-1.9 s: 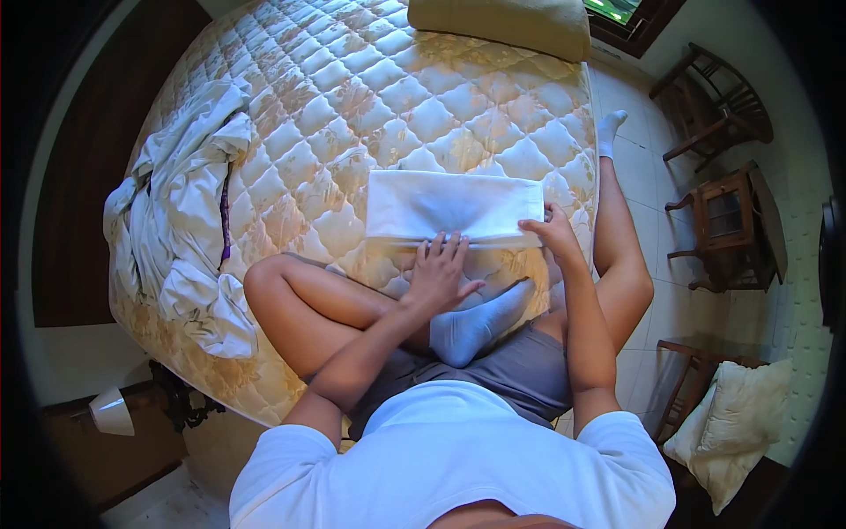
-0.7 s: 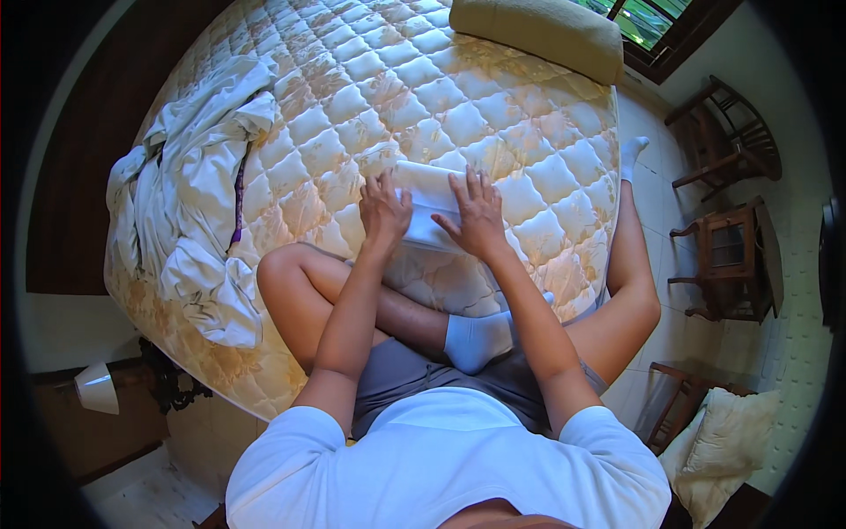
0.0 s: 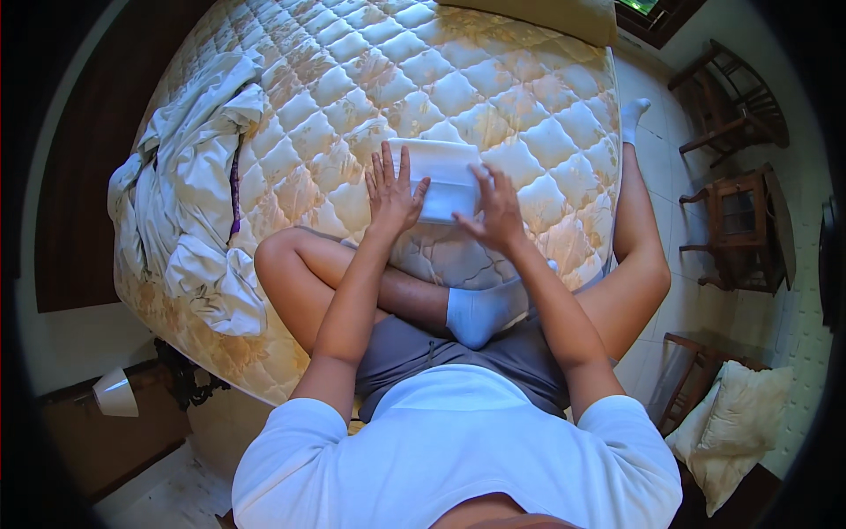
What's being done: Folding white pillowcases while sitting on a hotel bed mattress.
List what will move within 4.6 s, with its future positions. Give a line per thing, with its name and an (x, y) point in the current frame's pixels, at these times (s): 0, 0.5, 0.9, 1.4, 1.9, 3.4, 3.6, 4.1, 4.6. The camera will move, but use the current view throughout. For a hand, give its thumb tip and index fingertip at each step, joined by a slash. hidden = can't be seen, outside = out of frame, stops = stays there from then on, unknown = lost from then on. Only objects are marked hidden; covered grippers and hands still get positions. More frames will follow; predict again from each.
folded white pillowcase: (434, 180) (434, 180) (434, 180) (434, 180) (424, 182) (592, 80) stops
right hand: (456, 210)/(475, 162) (460, 228)/(467, 187) (464, 221)/(472, 181) (441, 178)/(473, 144) (454, 172)/(448, 172) (601, 96)/(619, 119) (573, 76)/(603, 75) (558, 72)/(571, 64) (562, 61)/(577, 53)

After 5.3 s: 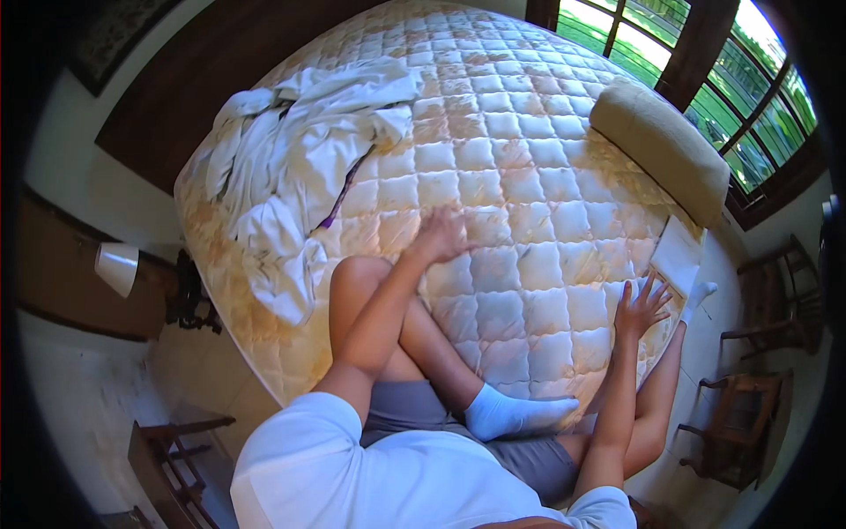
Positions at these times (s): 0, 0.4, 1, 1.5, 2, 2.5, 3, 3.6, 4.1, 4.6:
large white bed sheet: (304, 159) (309, 162) (390, 245) (390, 261) (455, 265) (480, 269) (518, 285) (477, 253) (466, 218) (474, 221)
purple and gold patterned cloth: (340, 198) (340, 198) (340, 198) (340, 198) (340, 198) (340, 198) (340, 198) (349, 211) (278, 217) (278, 217)
crumpled white linen piece: hidden hidden hidden hidden hidden hidden hidden hidden (238, 161) (318, 205)
left hand: (471, 243)/(463, 211) (285, 230)/(265, 215) (515, 364)/(534, 345) (338, 211)/(307, 194) (407, 270)/(406, 252) (489, 428)/(507, 412) (468, 325)/(462, 274) (360, 241)/(364, 221) (231, 163)/(221, 165) (355, 291)/(361, 289)
right hand: (628, 283)/(653, 270) (619, 290)/(642, 281) (521, 314)/(511, 299) (536, 445)/(533, 431) (603, 360)/(629, 338) (510, 259)/(515, 249) (749, 432)/(741, 422) (491, 341)/(553, 292) (505, 348)/(516, 329) (505, 343)/(516, 322)

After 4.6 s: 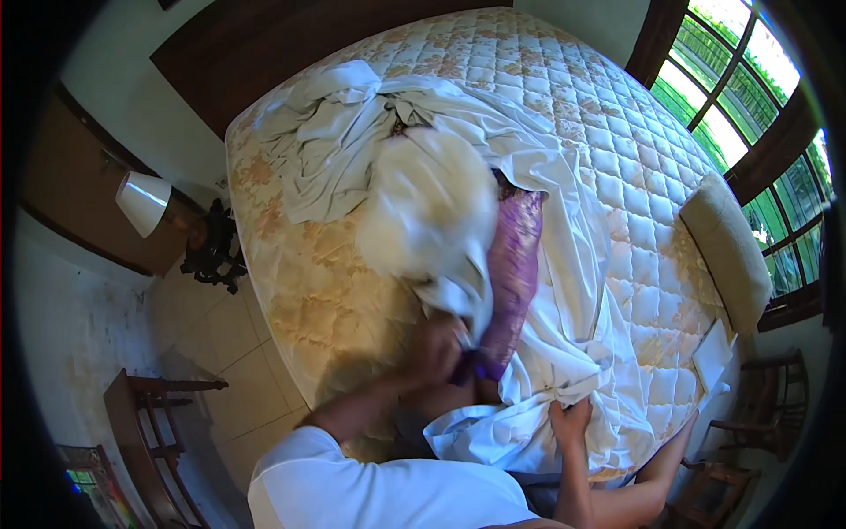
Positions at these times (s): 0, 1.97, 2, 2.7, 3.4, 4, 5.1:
large white bed sheet: (562, 278) (492, 145) (492, 145) (492, 145) (473, 133) (485, 154) (485, 154)
crumpled white linen piece: (430, 225) (599, 391) (602, 392) (618, 405) (626, 371) (620, 370) (381, 239)
cream-white pillowcase: (344, 82) (348, 77) (349, 75) (334, 81) (334, 81) (341, 68) (292, 26)
left hand: (451, 332)/(456, 331) (364, 88)/(353, 80) (366, 81)/(355, 74) (512, 326)/(522, 306) (292, 202)/(298, 203) (357, 89)/(355, 81) unknown
right hand: (558, 401)/(573, 384) (617, 412)/(617, 401) (620, 413)/(623, 402) (653, 399)/(665, 386) (672, 393)/(683, 391) (674, 391)/(684, 391) (411, 393)/(426, 299)

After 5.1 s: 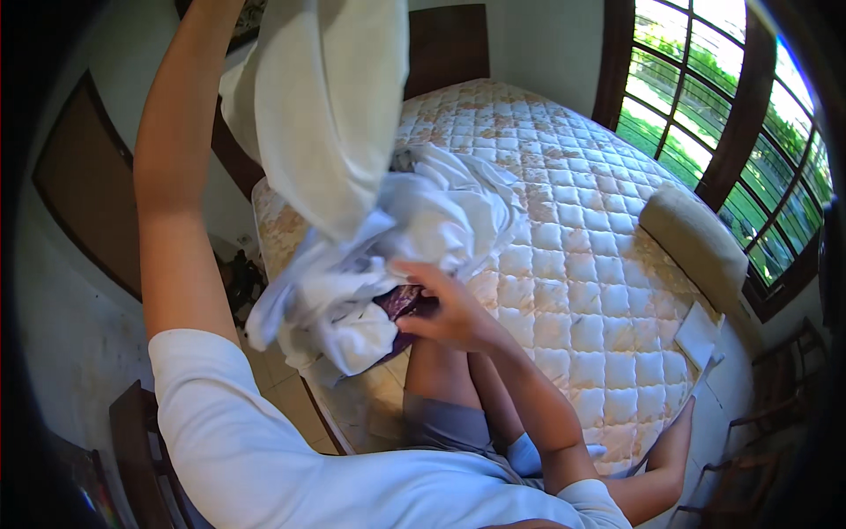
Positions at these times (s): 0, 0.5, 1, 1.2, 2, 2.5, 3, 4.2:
cream-white pillowcase: (330, 106) (631, 235) (665, 376) (667, 365) (638, 310) (634, 273) (621, 306) (608, 357)
left hand: outside (523, 27)/(531, 3) (633, 371)/(635, 349) (618, 309)/(618, 309) (596, 117)/(586, 119) (568, 82)/(533, 77) (557, 241)/(557, 225) (525, 434)/(549, 402)
right hand: (402, 325)/(410, 256) (671, 347)/(678, 329) (691, 366)/(700, 339) (719, 377)/(736, 347) (758, 345)/(766, 327) (755, 227)/(761, 230) (701, 317)/(725, 311) (575, 466)/(589, 450)

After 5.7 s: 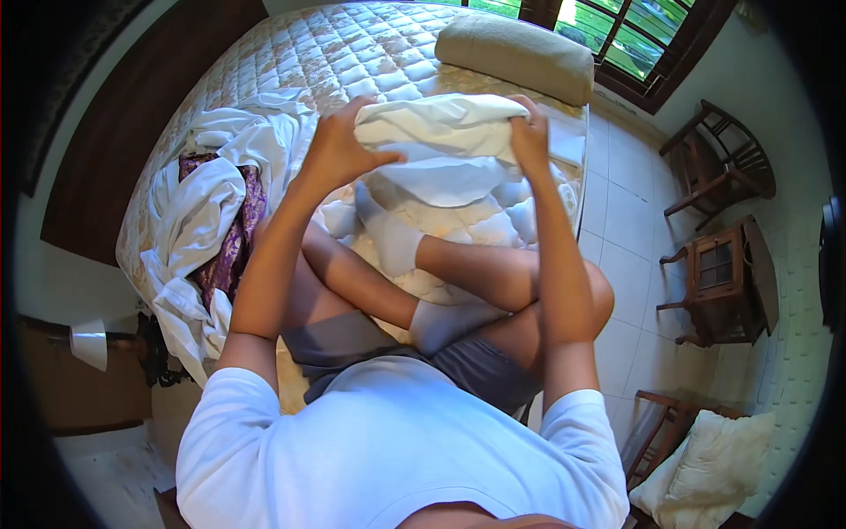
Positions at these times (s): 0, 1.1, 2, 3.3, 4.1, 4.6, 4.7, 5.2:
cream-white pillowcase: (443, 143) (388, 147) (418, 195) (418, 211) (423, 193) (419, 198) (415, 196) (418, 202)
left hand: (392, 150)/(377, 113) (316, 126)/(330, 115) (386, 214)/(388, 198) (373, 218)/(371, 188) (388, 237)/(385, 208) (372, 219)/(380, 198) (356, 198)/(361, 186) (369, 228)/(368, 231)
right hand: (501, 112)/(496, 102) (462, 103)/(459, 92) (474, 223)/(472, 212) (474, 202)/(481, 192) (425, 238)/(448, 241) (455, 225)/(459, 217) (468, 193)/(472, 190) (475, 246)/(480, 234)

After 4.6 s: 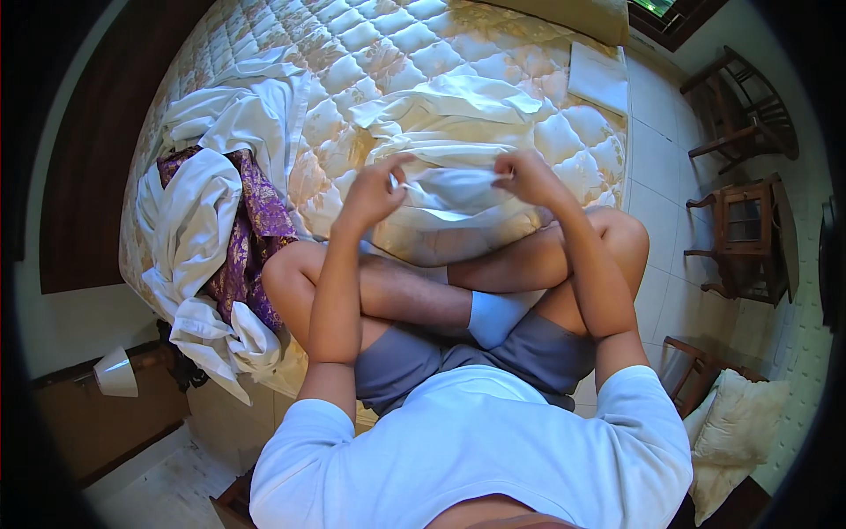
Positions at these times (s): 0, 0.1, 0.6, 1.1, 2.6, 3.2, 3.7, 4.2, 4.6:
left hand: (400, 188)/(405, 162) (378, 168)/(382, 153) (397, 200)/(396, 203) (412, 199)/(413, 183) (381, 223)/(371, 214) (406, 199)/(403, 184) (415, 190)/(421, 187) (440, 187)/(424, 172) (431, 193)/(435, 178)
right hand: (498, 186)/(500, 176) (513, 151)/(517, 147) (525, 213)/(529, 198) (441, 201)/(443, 196) (416, 181)/(419, 182) (448, 136)/(449, 132) (446, 136)/(450, 130) (433, 147)/(437, 140) (433, 148)/(438, 140)

